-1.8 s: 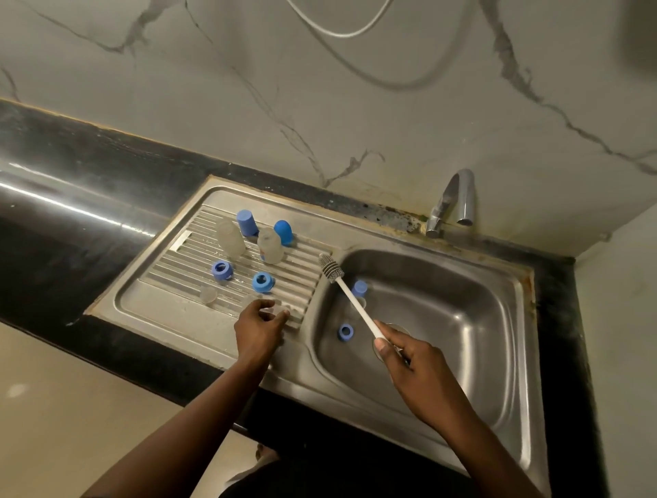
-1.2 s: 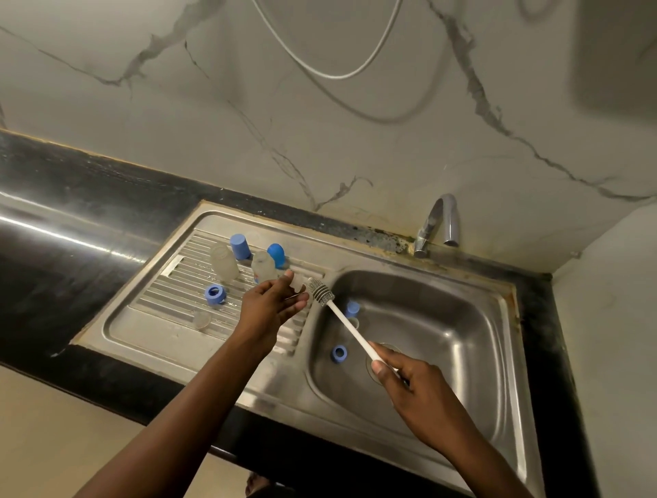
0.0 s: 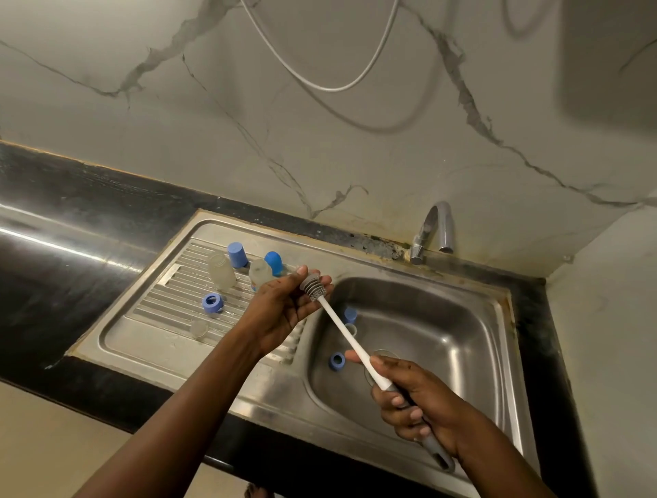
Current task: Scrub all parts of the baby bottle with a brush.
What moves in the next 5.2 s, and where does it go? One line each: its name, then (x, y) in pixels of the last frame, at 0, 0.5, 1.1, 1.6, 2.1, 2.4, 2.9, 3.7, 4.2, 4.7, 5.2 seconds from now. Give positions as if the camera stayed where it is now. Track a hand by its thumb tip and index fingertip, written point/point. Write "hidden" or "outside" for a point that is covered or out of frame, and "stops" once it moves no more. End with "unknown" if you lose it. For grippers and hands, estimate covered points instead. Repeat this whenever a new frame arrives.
white bottle brush with grey bristles: (368, 361) (359, 333) (359, 355) (361, 340) (370, 360) (371, 354) (366, 361) (372, 349) (364, 345) (366, 335) (366, 338)
clear silicone bottle nipple: (309, 279) (297, 286) (302, 277) (303, 285) (313, 281) (308, 291) (308, 292) (305, 279) (315, 282) (319, 281) (320, 283)
left hand: (302, 271)/(318, 275) (297, 275)/(302, 286) (296, 264)/(311, 265) (299, 273)/(306, 282) (307, 268)/(320, 271) (304, 281)/(312, 287) (300, 281)/(309, 285) (296, 275)/(300, 269) (310, 279)/(315, 277) stops
right hand: (373, 357)/(349, 352) (370, 351)/(360, 317) (361, 349)/(341, 346) (366, 347)/(360, 322) (366, 350)/(347, 348) (369, 357)/(363, 338) (368, 358)/(356, 350) (375, 347)/(364, 337) (364, 341)/(353, 335) (366, 334)/(359, 322) (368, 335)/(358, 324)

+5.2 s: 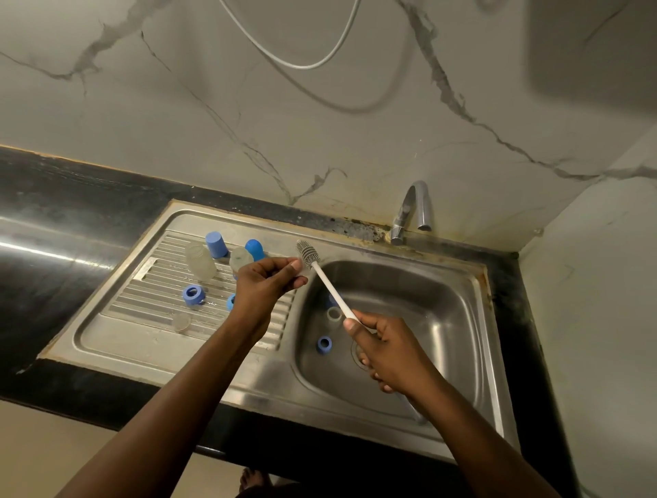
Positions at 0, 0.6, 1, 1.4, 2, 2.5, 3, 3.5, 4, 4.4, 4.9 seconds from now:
white bottle brush with grey bristles: (351, 317) (349, 331) (348, 317) (345, 324) (346, 321) (346, 327) (348, 326) (345, 323) (356, 333) (368, 333) (403, 358)
clear silicone bottle nipple: (303, 267) (291, 265) (301, 268) (291, 265) (295, 271) (296, 272) (287, 269) (297, 274) (304, 281) (322, 294) (336, 350)
left hand: (294, 265)/(299, 263) (287, 267)/(287, 260) (292, 270)/(298, 264) (285, 267)/(285, 260) (289, 275)/(294, 265) (291, 273)/(291, 267) (281, 271)/(282, 262) (293, 277)/(295, 267) (301, 285)/(301, 275) (325, 297)/(320, 281) (336, 354)/(334, 349)
right hand: (352, 314)/(342, 305) (349, 325)/(338, 325) (346, 313)/(338, 307) (346, 321)/(336, 316) (346, 318)/(337, 311) (348, 325)/(336, 324) (350, 323)/(339, 321) (344, 321)/(336, 320) (357, 328)/(346, 326) (369, 328)/(357, 323) (402, 354)/(395, 342)

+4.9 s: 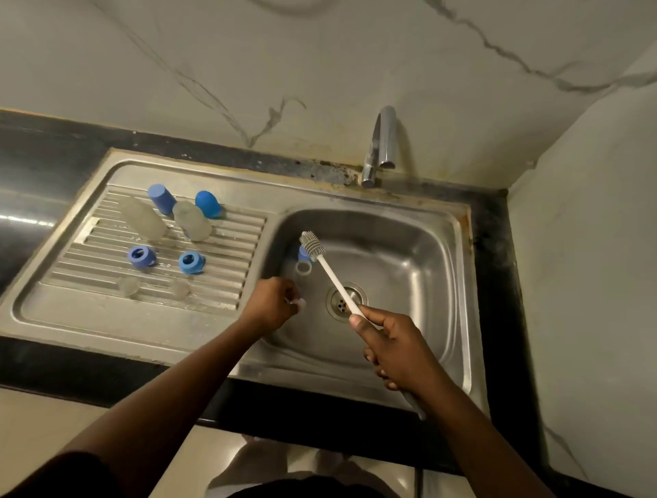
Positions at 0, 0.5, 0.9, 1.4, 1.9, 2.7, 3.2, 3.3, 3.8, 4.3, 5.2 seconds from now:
white bottle brush with grey bristles: (357, 313) (363, 314) (359, 312) (329, 297) (278, 275) (270, 258) (270, 248) (271, 250) (267, 270) (281, 261) (289, 259)
bright blue domed bottle cap: (208, 204) (208, 204) (208, 204) (208, 204) (208, 204) (208, 204) (207, 165) (200, 162) (211, 195) (217, 187) (226, 198)
left hand: (299, 307)/(296, 303) (294, 311)/(298, 303) (292, 312)/(296, 302) (258, 284)/(257, 278) (195, 231)/(176, 223) (211, 193)/(206, 176) (205, 158)/(205, 152) (197, 151)/(200, 150) (204, 169)/(220, 184) (203, 176)/(221, 185) (213, 180)/(228, 192)
right hand: (356, 309)/(350, 297) (361, 310)/(355, 298) (360, 310)/(353, 298) (331, 295)/(322, 281) (278, 273)/(269, 267) (270, 256)/(263, 247) (271, 251)/(261, 243) (272, 252)/(261, 243) (269, 274)/(260, 262) (285, 268)/(287, 234) (286, 265)/(283, 242)

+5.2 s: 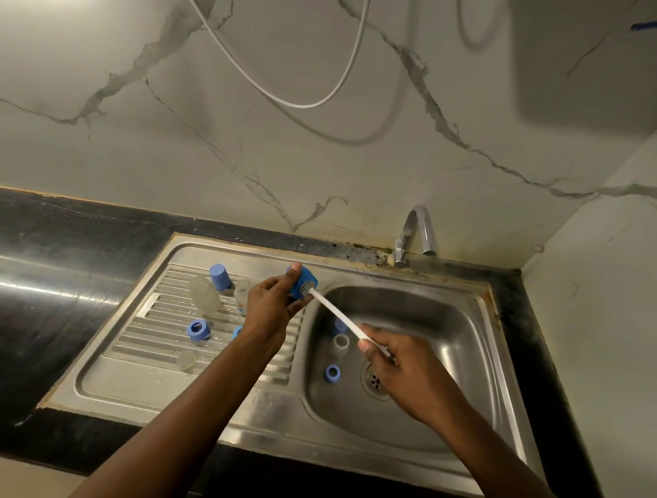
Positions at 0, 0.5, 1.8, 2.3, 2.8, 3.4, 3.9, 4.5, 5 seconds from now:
white bottle brush with grey bristles: (362, 336) (356, 350) (357, 347) (361, 335) (355, 343) (348, 350) (357, 333) (374, 345) (355, 325)
bright blue domed bottle cap: (303, 282) (301, 279) (299, 282) (300, 281) (299, 284) (298, 280) (299, 274) (286, 268) (302, 282)
left hand: (296, 268)/(298, 277) (292, 264)/(289, 275) (290, 268)/(286, 277) (289, 266)/(290, 275) (287, 269)/(290, 279) (286, 265)/(288, 274) (288, 257)/(285, 266) (274, 257)/(280, 261) (290, 266)/(301, 269)
right hand: (362, 341)/(354, 321) (357, 354)/(349, 337) (360, 350)/(350, 339) (362, 337)/(355, 316) (356, 346)/(347, 326) (347, 352)/(335, 342) (359, 338)/(349, 314) (380, 353)/(368, 326) (355, 330)/(347, 306)

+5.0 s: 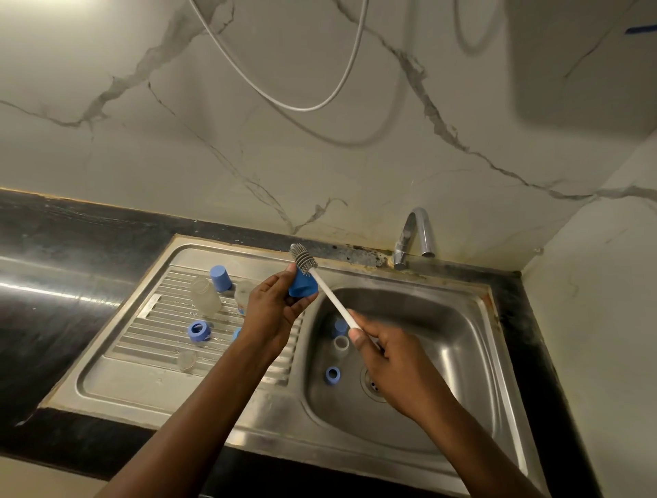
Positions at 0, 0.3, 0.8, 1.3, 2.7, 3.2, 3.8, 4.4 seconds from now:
white bottle brush with grey bristles: (354, 325) (354, 330) (355, 332) (352, 322) (357, 339) (356, 323) (358, 342) (352, 319)
bright blue domed bottle cap: (302, 283) (295, 283) (298, 282) (299, 281) (295, 276) (312, 281) (291, 275) (305, 279)
left hand: (290, 268)/(301, 270) (283, 270)/(290, 272) (284, 272)/(296, 274) (297, 269)/(298, 268) (287, 272)/(289, 271) (303, 280)/(312, 284) (280, 273)/(300, 279) (299, 272)/(309, 281)
right hand: (354, 331)/(346, 307) (354, 332)/(346, 310) (358, 335)/(349, 316) (351, 325)/(346, 306) (357, 342)/(350, 318) (354, 328)/(351, 303) (358, 346)/(349, 325) (350, 324)/(346, 302)

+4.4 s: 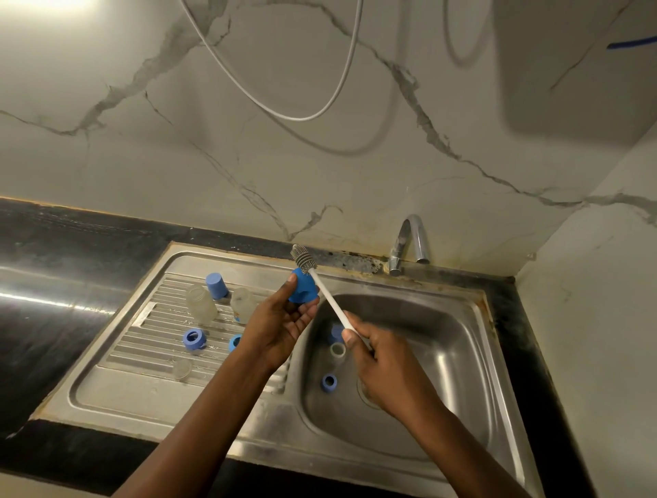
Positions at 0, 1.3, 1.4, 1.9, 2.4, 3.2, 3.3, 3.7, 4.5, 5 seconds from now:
white bottle brush with grey bristles: (348, 327) (351, 333) (350, 340) (357, 339) (358, 336) (357, 332) (357, 335) (371, 349) (416, 362) (429, 366)
bright blue domed bottle cap: (302, 286) (295, 283) (292, 280) (298, 280) (289, 285) (292, 295) (286, 292) (298, 296) (340, 327) (368, 332)
left hand: (295, 279)/(306, 288) (290, 278)/(295, 283) (284, 274)/(291, 280) (291, 280)/(304, 284) (281, 278)/(289, 279) (285, 287)/(290, 285) (279, 284)/(284, 285) (291, 288)/(296, 289) (339, 325)/(339, 320) (377, 343)/(371, 322)
right hand: (347, 331)/(342, 309) (351, 338)/(345, 316) (348, 344)/(341, 321) (356, 343)/(350, 320) (358, 339)/(350, 317) (357, 336)/(352, 312) (357, 338)/(351, 315) (370, 353)/(359, 330) (417, 369)/(407, 346) (430, 369)/(420, 349)

